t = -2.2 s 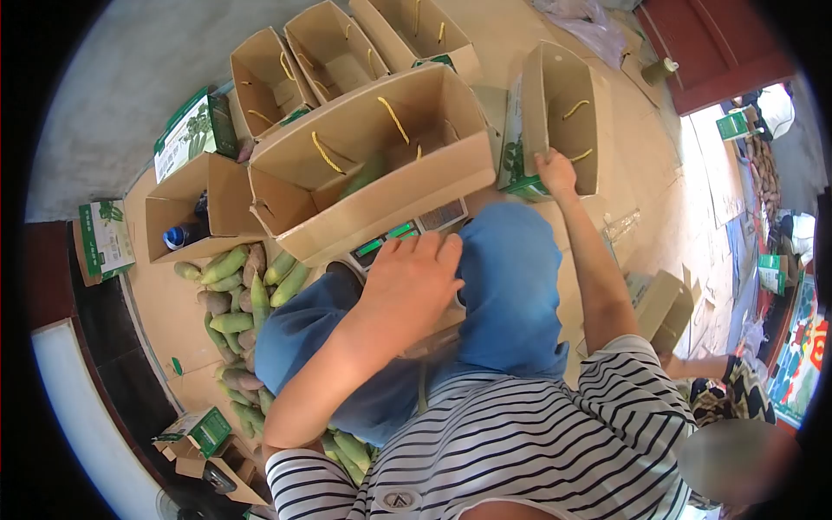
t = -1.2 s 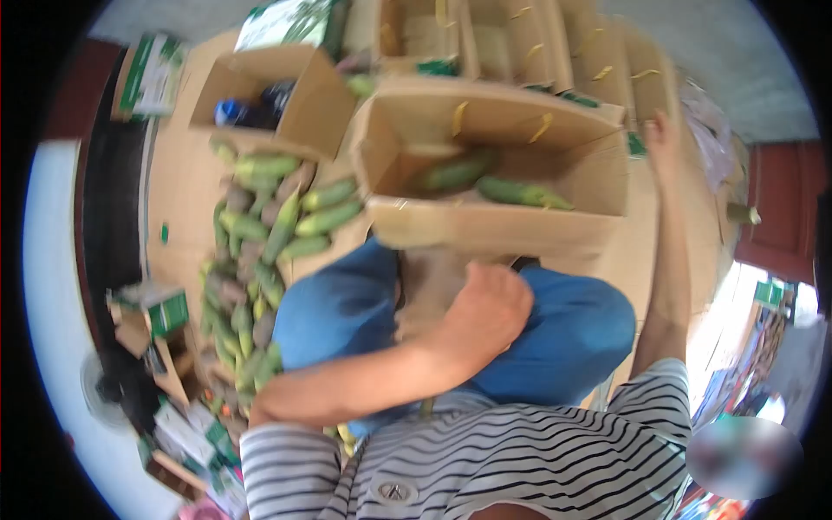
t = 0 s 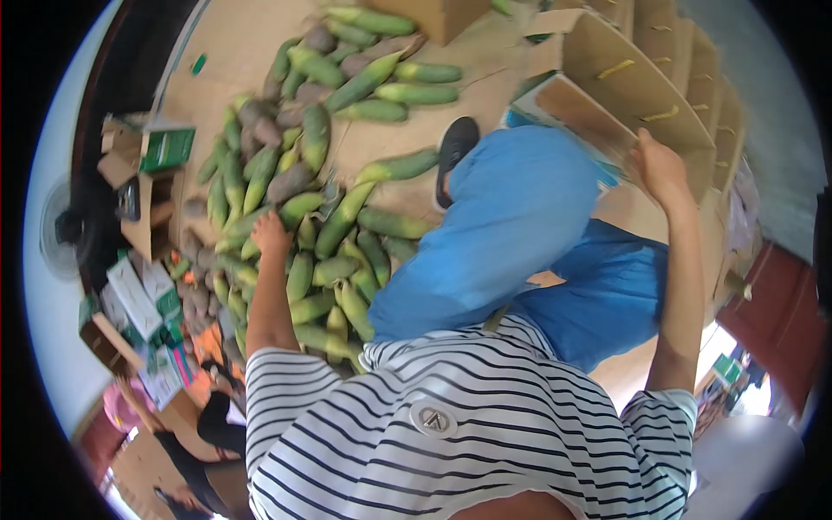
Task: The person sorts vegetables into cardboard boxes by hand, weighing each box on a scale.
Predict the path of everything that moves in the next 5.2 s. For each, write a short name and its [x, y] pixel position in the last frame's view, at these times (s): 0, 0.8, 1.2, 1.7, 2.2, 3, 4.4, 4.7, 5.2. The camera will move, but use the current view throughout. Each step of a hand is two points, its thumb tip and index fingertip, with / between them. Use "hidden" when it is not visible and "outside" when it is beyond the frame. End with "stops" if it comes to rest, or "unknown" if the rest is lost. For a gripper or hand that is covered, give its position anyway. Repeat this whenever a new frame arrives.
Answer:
cardboard box with yellow handles: [624, 104] [627, 113] [643, 127] [623, 118] [629, 110] [627, 116] [634, 117] stops
cardboard box with yellow handles: [678, 333] [678, 333] [678, 333] [678, 333] [678, 333] [678, 333] [678, 333] [684, 331] [700, 303]
green radish: [296, 209] [350, 155] [686, 57] hidden hidden hidden hidden hidden hidden
green radish: hidden hidden hidden hidden hidden [291, 219] [600, 97] stops
left hand: [288, 237]/[274, 216] [357, 189]/[333, 174] [685, 117]/[678, 64] [427, 124]/[420, 103] [299, 252]/[279, 238] [324, 226]/[297, 208] [623, 142]/[629, 129] stops
right hand: [637, 153]/[643, 141] [645, 149]/[643, 150] [645, 150]/[644, 150] [639, 151]/[643, 147] [639, 148]/[644, 145] [640, 158]/[633, 152] [775, 231]/[774, 217] [705, 300]/[698, 315] [702, 279]/[700, 282]

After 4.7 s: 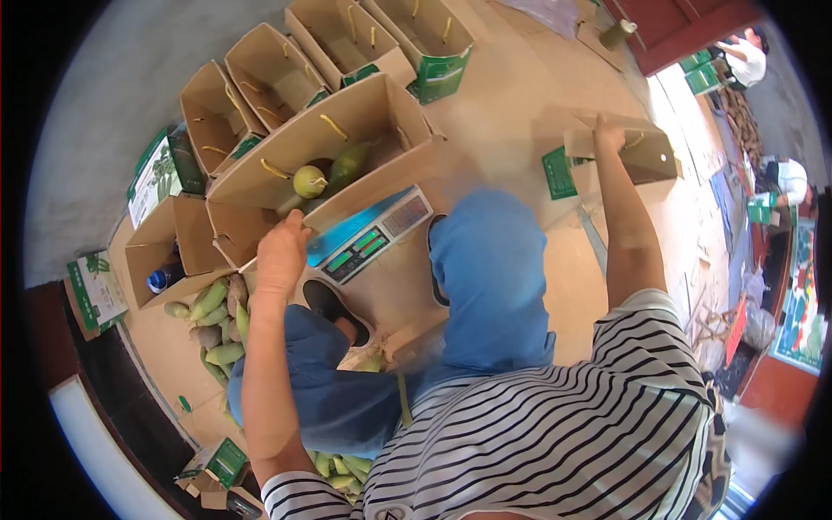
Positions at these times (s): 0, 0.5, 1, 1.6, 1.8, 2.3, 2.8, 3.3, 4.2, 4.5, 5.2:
cardboard box with yellow handles: [322, 169] [321, 165] [327, 163] [325, 173] [319, 177] [313, 183] [317, 181] [318, 173] [295, 206] [290, 212] [285, 201]
cardboard box with yellow handles: [618, 153] [593, 121] [502, 40] [485, 41] stops
green radish: hidden hidden hidden hidden hidden hidden hidden [268, 399] [320, 163] stops
left hand: [306, 232]/[297, 223] [306, 233]/[299, 223] [307, 232]/[302, 224] [294, 243]/[282, 221] [172, 312]/[157, 293] [363, 409]/[348, 410] [372, 420]/[357, 421] [268, 422]/[247, 418] [358, 417]/[346, 416] [349, 420]/[335, 419] [321, 347]/[312, 341]
right hand: [593, 111]/[609, 124] [565, 107]/[570, 109] [492, 59]/[494, 58] [335, 227]/[333, 215] [344, 215]/[342, 211] [336, 212]/[336, 203] [336, 209]/[334, 201] [336, 220]/[330, 207] [325, 216]/[323, 201] [307, 224]/[312, 200] [313, 216]/[331, 198]

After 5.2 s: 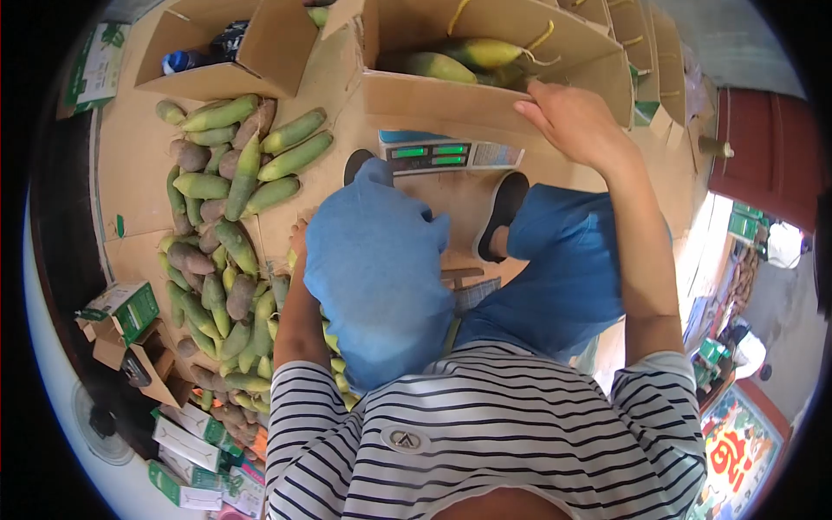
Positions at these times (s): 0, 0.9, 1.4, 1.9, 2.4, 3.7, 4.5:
cardboard box with yellow handles: [494, 62] [567, 101] [553, 102] [463, 153] [543, 117] [583, 123] [533, 103]
green radish: hidden [445, 9] [444, 49] stops
green radish: hidden hidden hidden hidden [280, 331] [556, 71] [556, 71]
left hand: [320, 230]/[311, 219] [472, 65]/[429, 27] [328, 313]/[314, 307] [291, 338]/[273, 336] [305, 352]/[283, 348] [645, 147]/[571, 41] [391, 40]/[346, 47]
right hand: [524, 103]/[545, 102] [535, 120]/[531, 111] [528, 114]/[533, 101] [522, 113]/[522, 86] [526, 115]/[533, 99] [549, 123]/[539, 114] [586, 79]/[587, 70]

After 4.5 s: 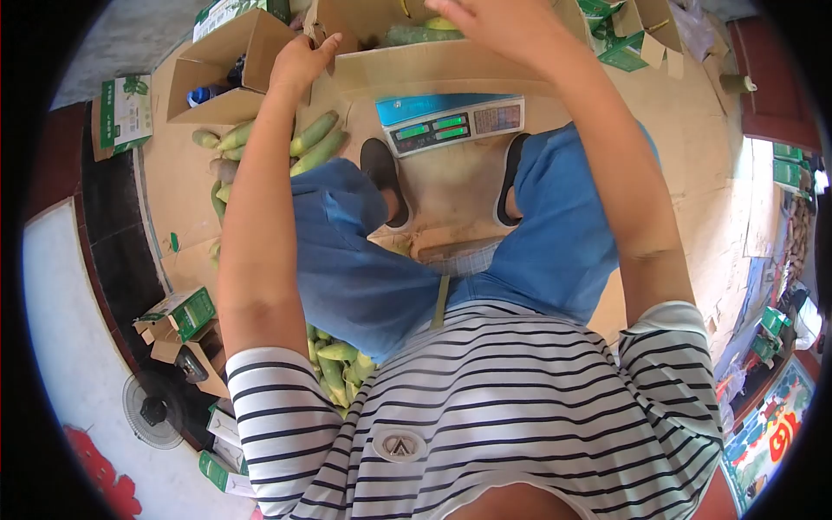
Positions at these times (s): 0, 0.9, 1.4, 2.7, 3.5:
cardboard box with yellow handles: [435, 42] [488, 32] [705, 210] [710, 256] [713, 190]
cardboard box with yellow handles: [646, 35] [646, 35] [646, 35] [646, 35] [648, 4]
left hand: [338, 39]/[312, 54] [339, 32]/[327, 43] [608, 138]/[590, 136] [478, 66]/[469, 69] [492, 88]/[484, 75]
right hand: [443, 0]/outside [585, 47]/[593, 56] [711, 227]/[712, 227] [657, 247]/[664, 246] [649, 39]/[652, 28]

